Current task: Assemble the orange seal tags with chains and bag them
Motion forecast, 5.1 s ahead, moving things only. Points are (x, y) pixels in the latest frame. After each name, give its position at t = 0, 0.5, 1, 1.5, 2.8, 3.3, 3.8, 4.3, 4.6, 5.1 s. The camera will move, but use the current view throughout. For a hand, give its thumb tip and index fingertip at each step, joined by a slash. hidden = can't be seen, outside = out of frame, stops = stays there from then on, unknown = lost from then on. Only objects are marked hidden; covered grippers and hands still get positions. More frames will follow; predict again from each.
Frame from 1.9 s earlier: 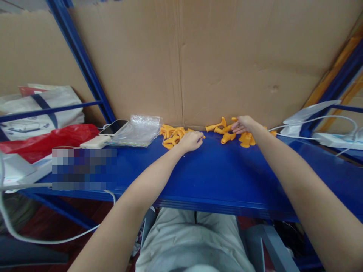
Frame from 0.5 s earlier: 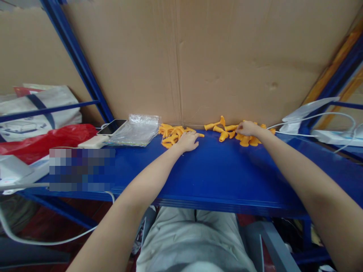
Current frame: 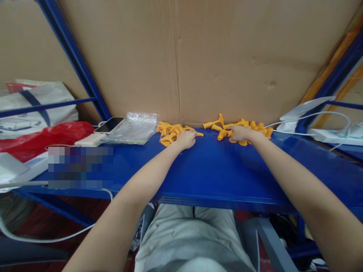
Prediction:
orange T-handle with metal spiral: (196, 134) (196, 132) (198, 134) (196, 130) (190, 129) (190, 129) (190, 129) (197, 127) stops
orange flared sleeve: (222, 135) (218, 138) (211, 136) (212, 134) (215, 133) (215, 133) (215, 132) (214, 131) (215, 133) (214, 130)
left hand: (193, 138)/(195, 136) (194, 133)/(198, 129) (200, 134)/(205, 135) (203, 130)/(204, 130) (189, 130)/(192, 130) (189, 130)/(191, 131) (189, 130)/(192, 131) (198, 130)/(199, 130) stops
right hand: (230, 139)/(223, 133) (221, 138)/(216, 137) (213, 138)/(208, 134) (211, 136)/(208, 132) (215, 136)/(213, 131) (215, 135)/(213, 131) (215, 135)/(213, 130) (213, 134)/(209, 129) (213, 135)/(208, 129) (215, 128)/(215, 132)

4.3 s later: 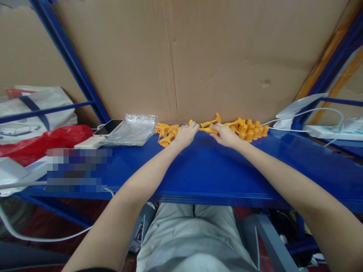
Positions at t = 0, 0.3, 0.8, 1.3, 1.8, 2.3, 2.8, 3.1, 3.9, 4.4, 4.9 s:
right hand: (211, 134)/(207, 129) (211, 135)/(206, 129) (213, 128)/(212, 131) (212, 131)/(213, 129) (213, 126)/(212, 129) (212, 131)/(214, 128) (211, 125)/(216, 135) (212, 124)/(214, 134) (212, 122)/(215, 131) stops

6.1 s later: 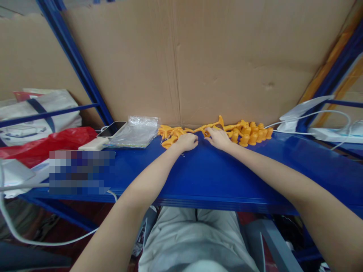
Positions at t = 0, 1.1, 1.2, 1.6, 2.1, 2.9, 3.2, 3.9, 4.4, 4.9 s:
orange T-handle with metal spiral: hidden hidden hidden hidden hidden hidden (174, 131) (192, 138) (195, 138) (198, 140)
orange flared sleeve: (235, 137) (235, 137) (235, 137) (233, 138) (232, 138) (231, 138) (231, 139) (227, 139) (224, 140) (221, 138)
left hand: (195, 141)/(195, 142) (189, 139)/(190, 139) (189, 138)/(190, 139) (188, 137)/(190, 138) (188, 131)/(189, 133) (185, 136)/(188, 136) (183, 130)/(184, 124) (194, 133)/(193, 134) (195, 138)/(193, 139) (198, 142)/(199, 141)
right hand: (206, 137)/(205, 130) (197, 138)/(202, 133) (199, 137)/(204, 132) (226, 131)/(228, 132) (231, 135)/(232, 133) (231, 135)/(231, 133) (231, 135)/(231, 133) (227, 139)/(226, 136) (220, 144)/(225, 142) (219, 142)/(218, 138)

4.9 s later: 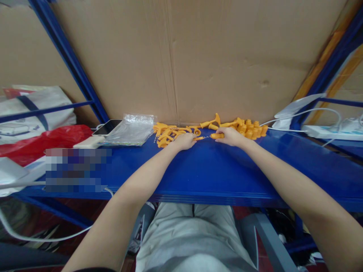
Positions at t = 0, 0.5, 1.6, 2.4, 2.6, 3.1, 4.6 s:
orange T-handle with metal spiral: (195, 138) (197, 134) (196, 131) (197, 131) (197, 132) (197, 132) (201, 131)
orange flared sleeve: (217, 136) (214, 135) (212, 131) (210, 132) (211, 132) (213, 132) (216, 133)
left hand: (195, 140)/(196, 139) (197, 135)/(199, 135) (197, 134)/(197, 133) (198, 134)/(197, 133) (198, 135)/(197, 133) (199, 134)/(198, 132) (205, 134)/(202, 133)
right hand: (216, 140)/(215, 136) (211, 139)/(208, 137) (213, 126)/(213, 133) (211, 130)/(212, 135) (212, 134)/(213, 132) (211, 135)/(210, 130) (208, 137)/(214, 138)

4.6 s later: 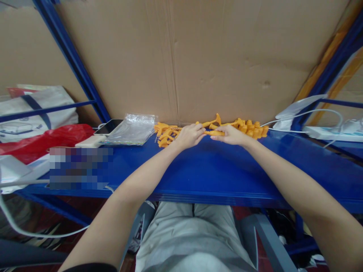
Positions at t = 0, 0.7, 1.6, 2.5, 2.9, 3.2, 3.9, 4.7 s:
orange T-handle with metal spiral: (202, 131) (204, 132) (199, 131) (205, 127) (200, 123) (197, 123) stops
orange flared sleeve: (217, 134) (218, 138) (211, 136) (211, 136) (205, 132) stops
left hand: (205, 134)/(203, 133) (206, 136)/(204, 134) (200, 134)/(202, 131) (196, 140)/(198, 133) (196, 140)/(197, 134) (196, 140)/(196, 133) (186, 134)/(186, 127) (182, 131)/(181, 131)
right hand: (209, 138)/(214, 139) (210, 137)/(212, 141) (209, 134)/(207, 135) (208, 139)/(206, 129) (204, 136)/(202, 128) (200, 134)/(199, 127) (200, 135)/(206, 130) (202, 134)/(204, 131)

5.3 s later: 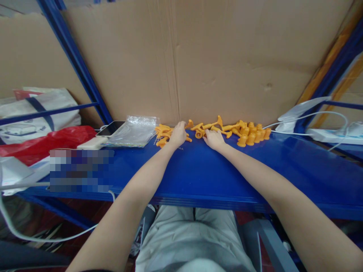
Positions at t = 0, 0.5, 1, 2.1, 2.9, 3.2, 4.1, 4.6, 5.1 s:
orange T-handle with metal spiral: (190, 125) (193, 129) (192, 128) (188, 125) (191, 136) (192, 137) (194, 137) (195, 138) (196, 136)
orange flared sleeve: (242, 141) (242, 141) (242, 141) (242, 141) (242, 141) (242, 141) (239, 142) (237, 142) (222, 138)
left hand: (182, 131)/(188, 126) (196, 129)/(197, 133) (201, 125)/(200, 130) (186, 122)/(186, 122) (187, 136)/(189, 135) (188, 137)/(191, 136) (190, 138)/(193, 137) stops
right hand: (204, 136)/(205, 133) (204, 136)/(205, 133) (203, 134)/(205, 131) (199, 134)/(200, 134) (200, 138)/(201, 138) (204, 141)/(202, 144) (227, 136)/(229, 134) (233, 142)/(232, 139) (216, 142)/(219, 137)

